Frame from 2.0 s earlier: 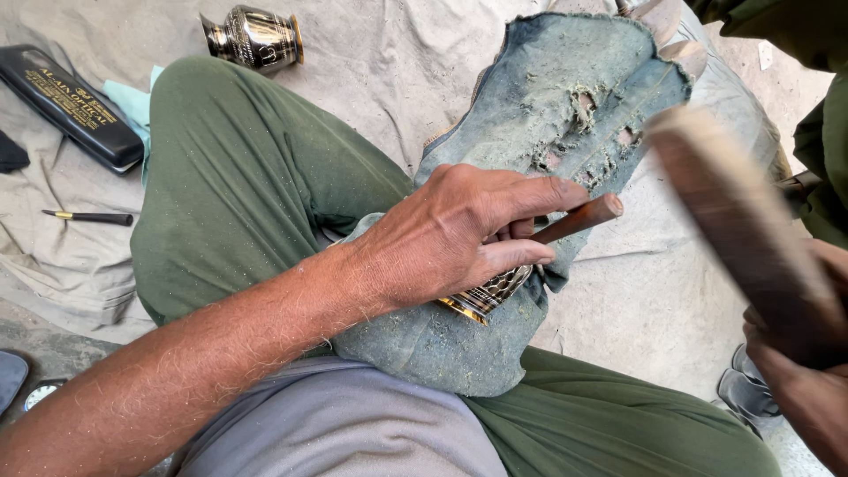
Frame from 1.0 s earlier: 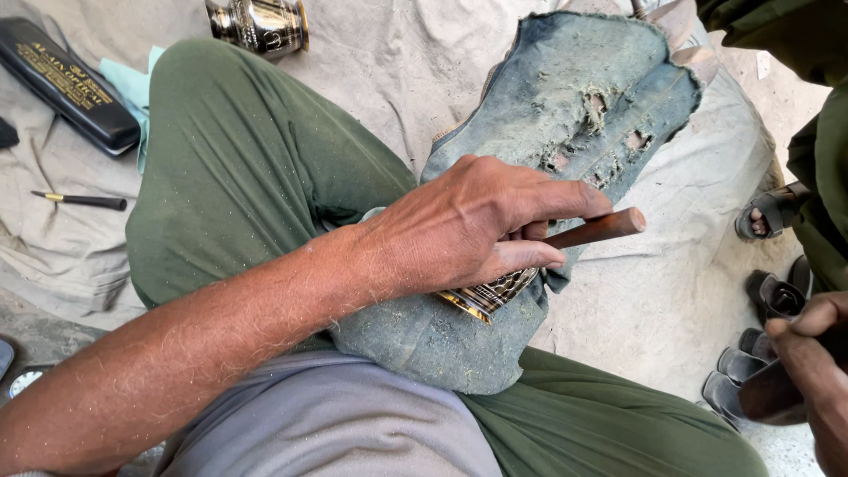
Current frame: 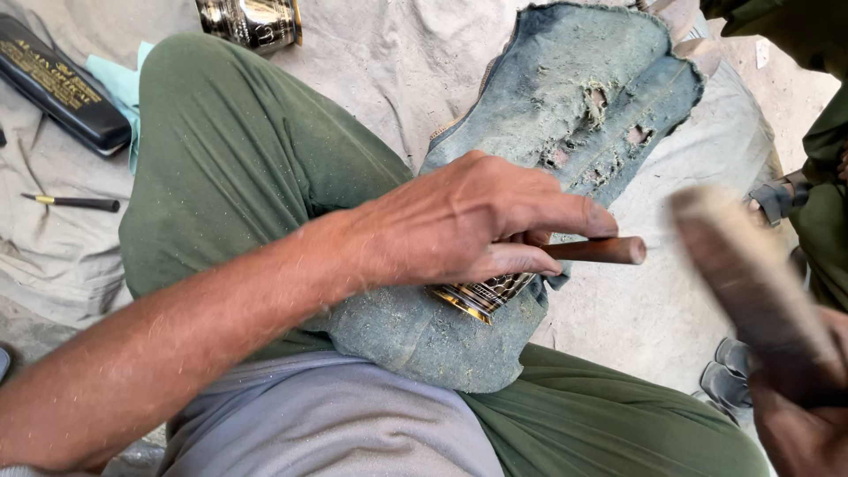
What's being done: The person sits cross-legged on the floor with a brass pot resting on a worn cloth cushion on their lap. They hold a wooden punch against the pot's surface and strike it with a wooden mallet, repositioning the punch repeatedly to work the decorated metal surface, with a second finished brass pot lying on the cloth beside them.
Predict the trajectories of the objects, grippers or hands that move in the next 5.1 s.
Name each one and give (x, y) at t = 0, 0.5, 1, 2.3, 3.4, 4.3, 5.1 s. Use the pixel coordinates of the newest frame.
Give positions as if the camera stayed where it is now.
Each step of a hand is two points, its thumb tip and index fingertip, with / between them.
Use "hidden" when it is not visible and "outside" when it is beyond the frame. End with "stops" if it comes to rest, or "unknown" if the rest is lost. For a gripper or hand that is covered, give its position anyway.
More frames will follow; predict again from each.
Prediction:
wooden-handled punch: (587, 250) (571, 209) (538, 172) (465, 224) (540, 225) (535, 212) (548, 225)
wooden mallet stick: (755, 291) (804, 372) (769, 214) (525, 243) (772, 349) (824, 85) (785, 198)
engraved brass pot: (490, 290) (490, 290) (490, 290) (489, 255) (502, 282) stops
left hand: (560, 277)/(622, 224) (554, 254)/(588, 189) (535, 223)/(555, 142) (455, 253)/(478, 200) (528, 268)/(557, 195) (535, 263)/(539, 180) (537, 269)/(545, 203)
right hand: (743, 349)/(770, 342) (771, 315)/(784, 316) (673, 299)/(703, 265) (480, 293)/(486, 260) (679, 351)/(737, 312) (798, 287)/(801, 266) (777, 304)/(777, 275)

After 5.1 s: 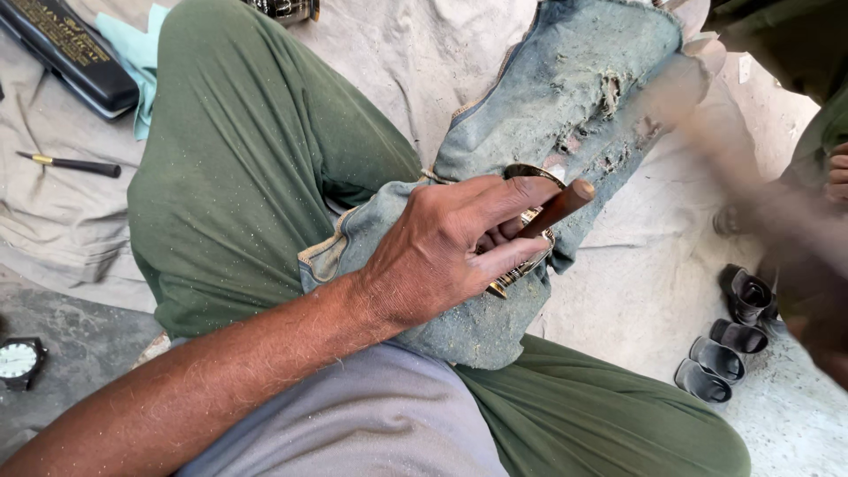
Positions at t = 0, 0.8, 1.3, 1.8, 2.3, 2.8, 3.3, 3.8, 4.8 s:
wooden-handled punch: (553, 212) (552, 214) (551, 212) (558, 212) (559, 221) (561, 218) (553, 206) (533, 167) (557, 184)
wooden mallet stick: (762, 205) (718, 236) (714, 234) (717, 241) (720, 249) (784, 218) (840, 367) (636, 235) (646, 174)
left hand: (540, 255)/(552, 190) (540, 254)/(554, 190) (541, 252)/(557, 183) (540, 258)/(565, 192) (539, 260)/(577, 199) (545, 257)/(582, 198) (547, 249)/(570, 182) (527, 219)/(547, 147) (543, 231)/(570, 145)
right hand: (750, 304)/(751, 278) (752, 303)/(765, 284) (750, 282)/(758, 296) (752, 306)/(761, 304) (745, 321)/(760, 307) (744, 328)/(761, 306) (751, 279)/(768, 250) (587, 298)/(603, 256) (684, 237)/(705, 213)

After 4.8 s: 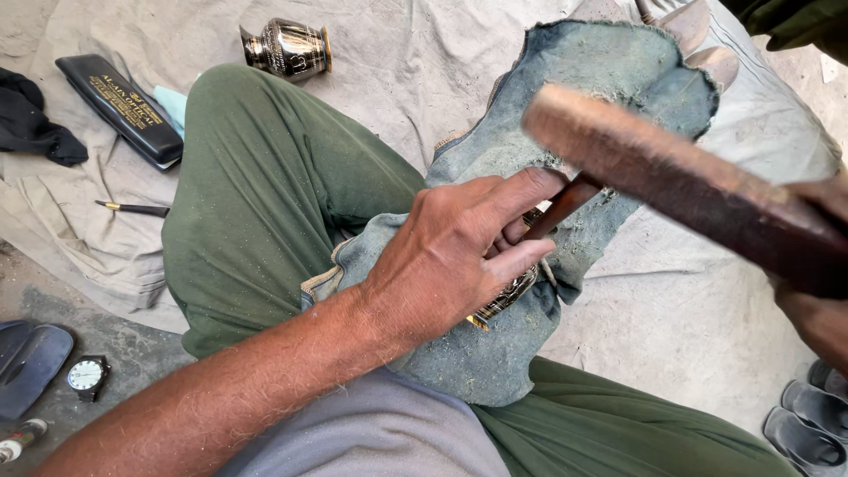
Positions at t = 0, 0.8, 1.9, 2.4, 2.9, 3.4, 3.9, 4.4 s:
wooden-handled punch: (560, 208) (569, 212) (578, 219) (583, 230) (589, 236) (600, 240) (578, 222) (456, 212)
wooden mallet stick: (696, 192) (761, 172) (793, 142) (777, 160) (813, 167) outside (819, 268) (634, 280)
left hand: (551, 257)/(569, 168) (548, 262)/(565, 187) (560, 265)/(584, 193) (560, 277)/(599, 201) (566, 280)/(611, 209) (571, 284)/(619, 216) (557, 272)/(600, 211) (456, 249)/(470, 187)
right hand: (748, 261)/(772, 233) (757, 264)/(786, 227) (743, 265)/(768, 226) (726, 280)/(747, 232) (743, 297)/(773, 259) (816, 383)/outside (701, 382)/(733, 352) (539, 368)/(559, 321)

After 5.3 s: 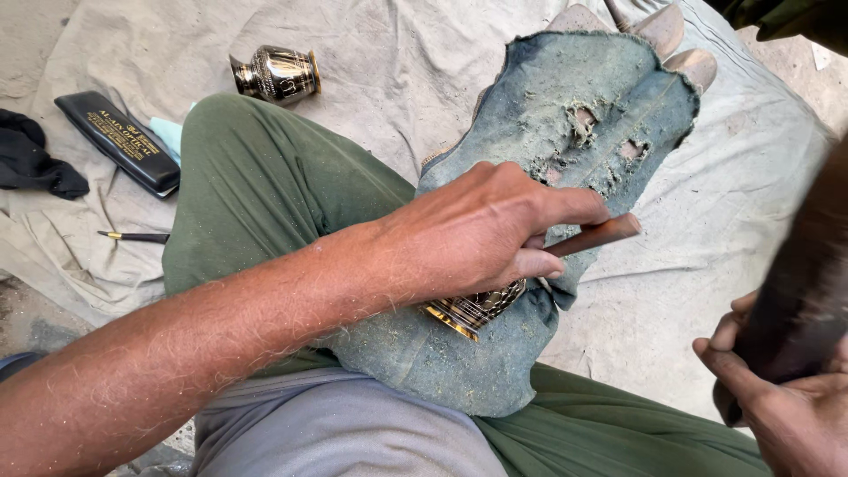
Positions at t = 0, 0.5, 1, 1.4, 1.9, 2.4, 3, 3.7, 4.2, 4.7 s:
wooden-handled punch: (588, 238) (589, 246) (595, 247) (595, 239) (586, 217) (590, 232) (589, 231) (595, 231) (604, 241) (583, 225)
wooden mallet stick: (799, 285) (812, 285) (825, 306) outside (843, 389) (787, 253) outside outside outside (846, 392)
left hand: (570, 277)/(616, 215) (560, 286)/(601, 235) (566, 289)/(627, 226) (562, 282)/(613, 223) (563, 265)/(610, 197) (564, 273)/(616, 210) (563, 273)/(606, 216) (568, 275)/(621, 212) (575, 287)/(631, 218) (564, 271)/(603, 210)
right hand: (706, 347)/(731, 318) (741, 364)/(768, 328) (757, 370)/(783, 332) (775, 367)/(803, 334) (787, 344)/(828, 309) (780, 353)/(791, 326) (787, 351)/(804, 331) (785, 342)/(819, 316) (789, 375)/(822, 347) (783, 346)/(842, 322)

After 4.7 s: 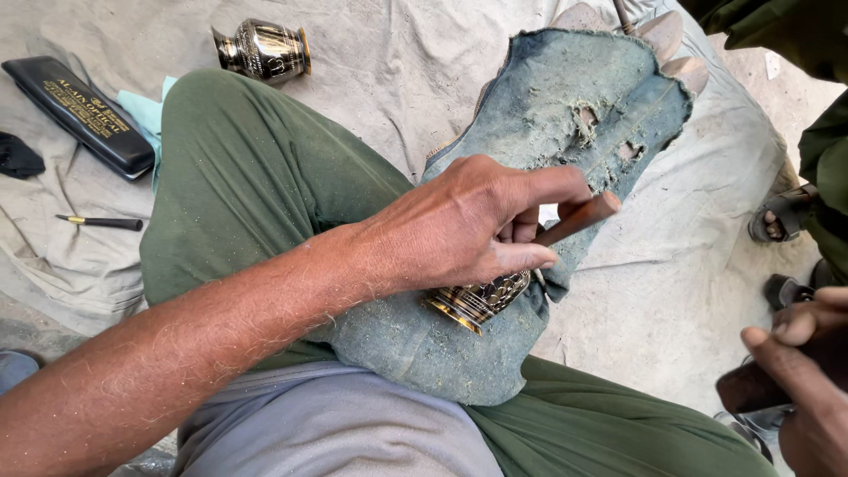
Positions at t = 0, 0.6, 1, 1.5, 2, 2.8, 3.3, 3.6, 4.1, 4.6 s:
wooden-handled punch: (575, 221) (580, 222) (574, 233) (576, 231) (582, 233) (587, 234) (592, 234) (589, 235) (593, 236) (600, 238)
wooden mallet stick: (788, 374) (788, 339) (746, 283) (724, 271) (715, 272) (740, 275) (755, 271) (727, 270) (776, 329) (790, 318)
left hand: (555, 265)/(595, 207) (554, 259)/(602, 205) (553, 262)/(602, 214) (552, 265)/(614, 212) (560, 267)/(621, 210) (554, 270)/(610, 213) (563, 272)/(617, 214) (554, 270)/(607, 215) (556, 271)/(611, 214) (558, 272)/(624, 213)
right hand: (737, 334)/(788, 313) (729, 320)/(779, 299) (661, 341)/(711, 306) (665, 349)/(694, 326) (674, 355)/(697, 285) (671, 352)/(697, 321) (676, 353)/(709, 328) (686, 372)/(703, 362) (695, 340)/(715, 348) (688, 362)/(719, 353)

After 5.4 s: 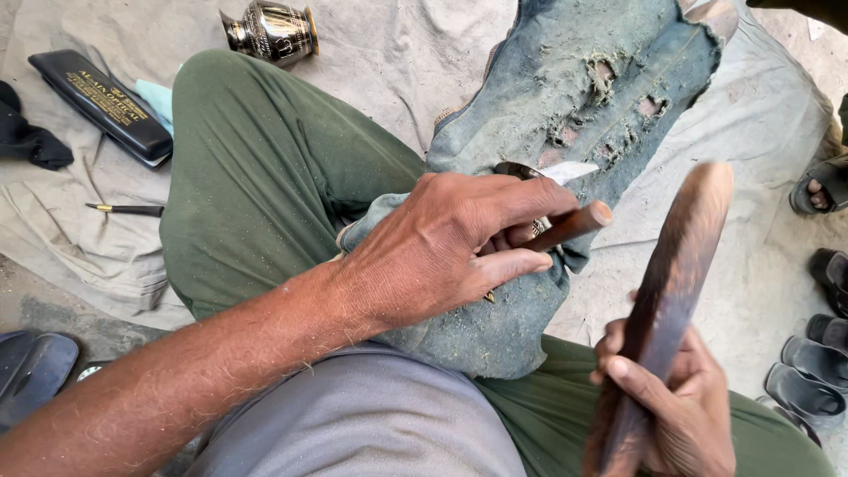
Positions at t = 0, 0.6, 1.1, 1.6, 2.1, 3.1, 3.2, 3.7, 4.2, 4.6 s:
wooden-handled punch: (566, 229) (554, 215) (559, 220) (563, 224) (567, 225) (581, 239) (584, 242) (590, 253) (596, 266) (607, 278)
wooden mallet stick: (662, 311) (818, 193) (823, 229) (828, 334) outside (831, 287) (831, 352) (727, 311) (769, 322) (741, 353)
left hand: (547, 272)/(587, 204) (531, 250)/(563, 183) (537, 252)/(567, 195) (539, 254)/(573, 196) (542, 255)/(574, 200) (553, 277)/(615, 223) (555, 277)/(607, 224) (555, 282)/(618, 237) (560, 286)/(625, 247) (564, 297)/(635, 263)
right hand: (615, 355)/(640, 306) (815, 308)/(783, 293) (783, 309)/(777, 295) (760, 317)/(766, 307) (781, 318)/(815, 287) (735, 347)/(756, 349) (744, 341)/(768, 345) (725, 363)/(754, 357) (731, 382)/(759, 369) (712, 380)/(740, 374)

